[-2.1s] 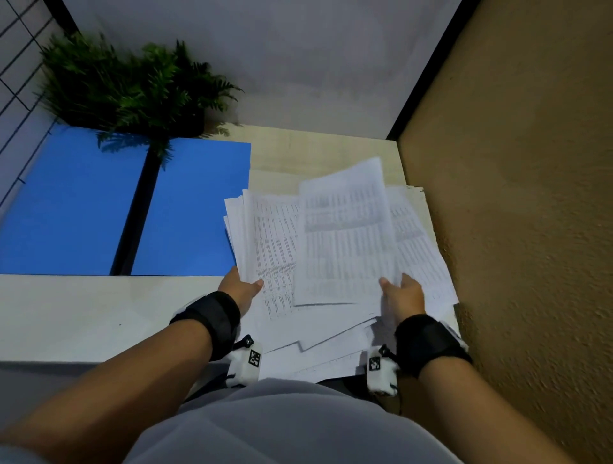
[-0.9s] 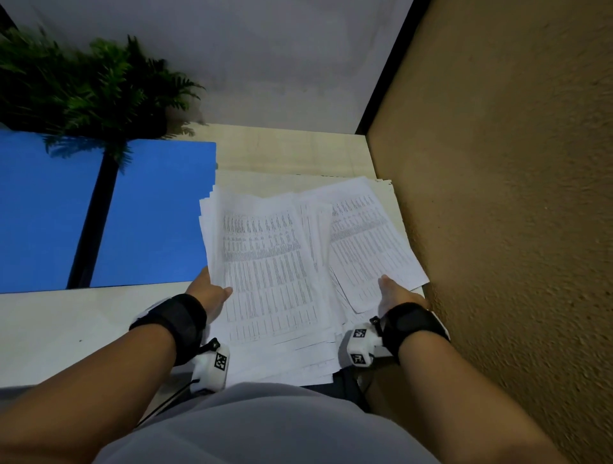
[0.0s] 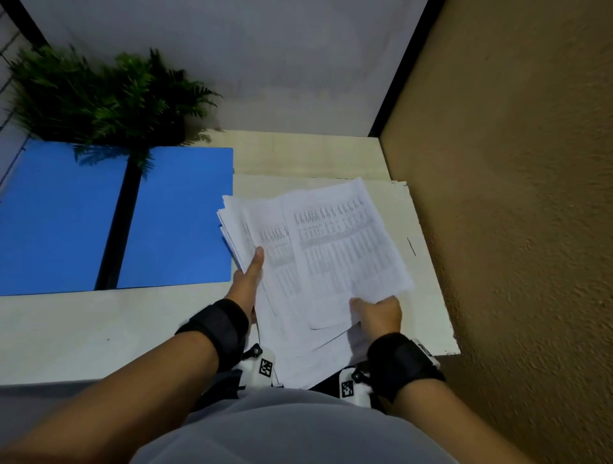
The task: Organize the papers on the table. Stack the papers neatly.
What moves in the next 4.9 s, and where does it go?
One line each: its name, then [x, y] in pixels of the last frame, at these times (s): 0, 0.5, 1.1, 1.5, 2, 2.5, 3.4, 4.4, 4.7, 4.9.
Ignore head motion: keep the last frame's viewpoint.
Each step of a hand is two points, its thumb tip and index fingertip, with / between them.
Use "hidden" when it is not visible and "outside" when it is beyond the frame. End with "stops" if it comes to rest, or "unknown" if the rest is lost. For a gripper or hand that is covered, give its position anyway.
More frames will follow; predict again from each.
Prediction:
stack of printed papers: [292, 282] [302, 285] [319, 262] [365, 160] [370, 215] [364, 216] [376, 203] stops
printed paper sheet: [345, 251] [323, 256] hidden hidden hidden hidden hidden hidden hidden hidden
left hand: [265, 247]/[253, 262] [256, 286]/[248, 272] [282, 270]/[282, 243] [330, 193]/[315, 166] [334, 224]/[311, 187] [327, 232]/[307, 193] [343, 207]/[318, 163] [348, 119]/[325, 113] [344, 128]/[335, 108] [346, 134]/[348, 128]
right hand: [355, 302]/[361, 293] [369, 291]/[374, 282] [352, 281]/[378, 264] [396, 216]/[408, 193] [492, 193]/[477, 196] [476, 187]/[467, 168] [432, 193]/[488, 159] [441, 164]/[442, 140] [434, 167]/[435, 148] [433, 167]/[436, 147]

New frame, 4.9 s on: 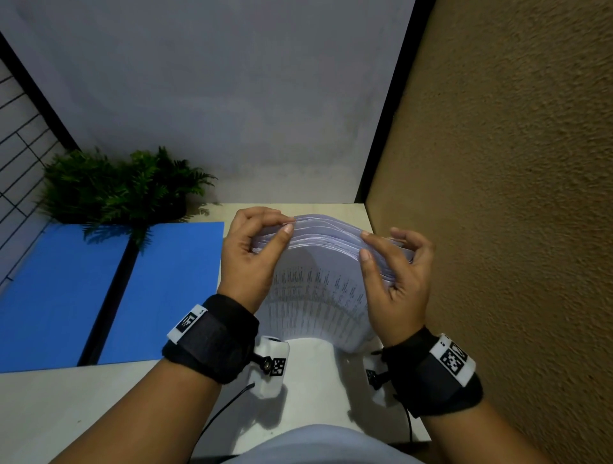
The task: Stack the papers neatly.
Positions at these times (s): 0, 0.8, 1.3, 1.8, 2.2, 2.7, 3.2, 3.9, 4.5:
left hand: [287, 228]/[289, 223] [251, 220]/[256, 206] [267, 223]/[273, 223] [264, 216]/[269, 221] [255, 223]/[252, 222] [301, 263]/[282, 237] [290, 270]/[267, 238] [298, 275]/[277, 239] [295, 275]/[276, 240]
right hand: [365, 253]/[367, 235] [375, 246]/[373, 235] [392, 245]/[388, 242] [397, 246]/[390, 243] [373, 244]/[369, 233] [343, 268]/[374, 243] [359, 263]/[389, 246] [388, 266]/[400, 253] [374, 271]/[408, 251]

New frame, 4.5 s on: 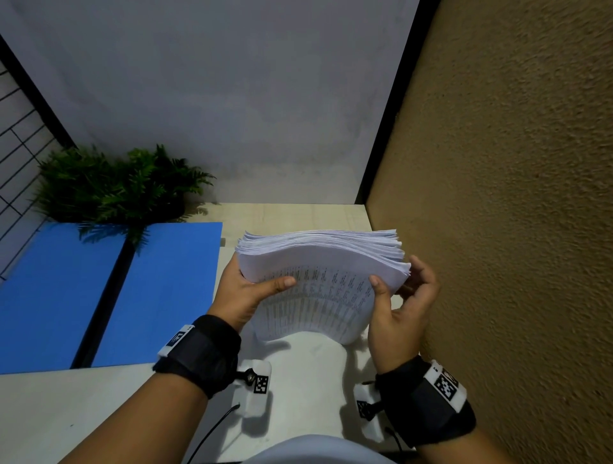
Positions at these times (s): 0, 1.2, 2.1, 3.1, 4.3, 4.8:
stack of printed papers: [319, 284] [316, 285] [315, 280] [311, 268] [310, 278] [301, 286]
left hand: [293, 281]/[274, 244] [292, 259]/[255, 218] [291, 254]/[256, 213] [298, 269]/[280, 241] [287, 272]/[278, 251] [283, 282]/[272, 260]
right hand: [374, 278]/[410, 258] [351, 262]/[399, 224] [368, 238]/[368, 231] [340, 246]/[364, 214] [336, 265]/[357, 242] [333, 267]/[347, 242]

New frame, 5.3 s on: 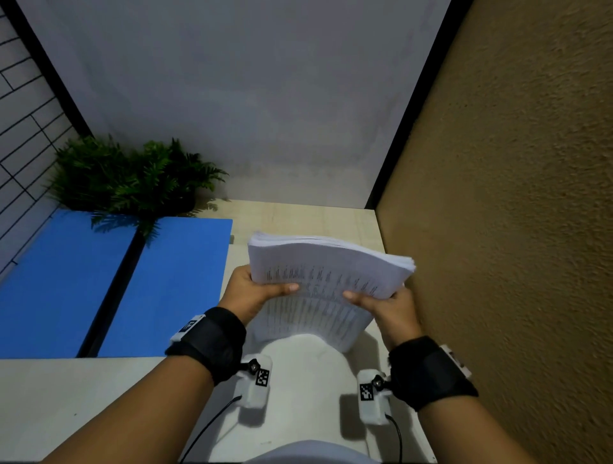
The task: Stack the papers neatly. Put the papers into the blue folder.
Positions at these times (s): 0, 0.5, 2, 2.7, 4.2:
stack of printed papers: [321, 289] [317, 271] [309, 303] [266, 267] [200, 318]
blue folder: [118, 287] [118, 287] [118, 287] [100, 283] [47, 331]
left hand: [296, 286]/[287, 267] [291, 252]/[279, 200] [268, 308]/[260, 285] [116, 325]/[101, 317] [23, 330]/[27, 299]
right hand: [346, 298]/[356, 277] [355, 275]/[353, 279] [387, 307]/[384, 289] [292, 271]/[296, 264] [221, 311]/[234, 309]

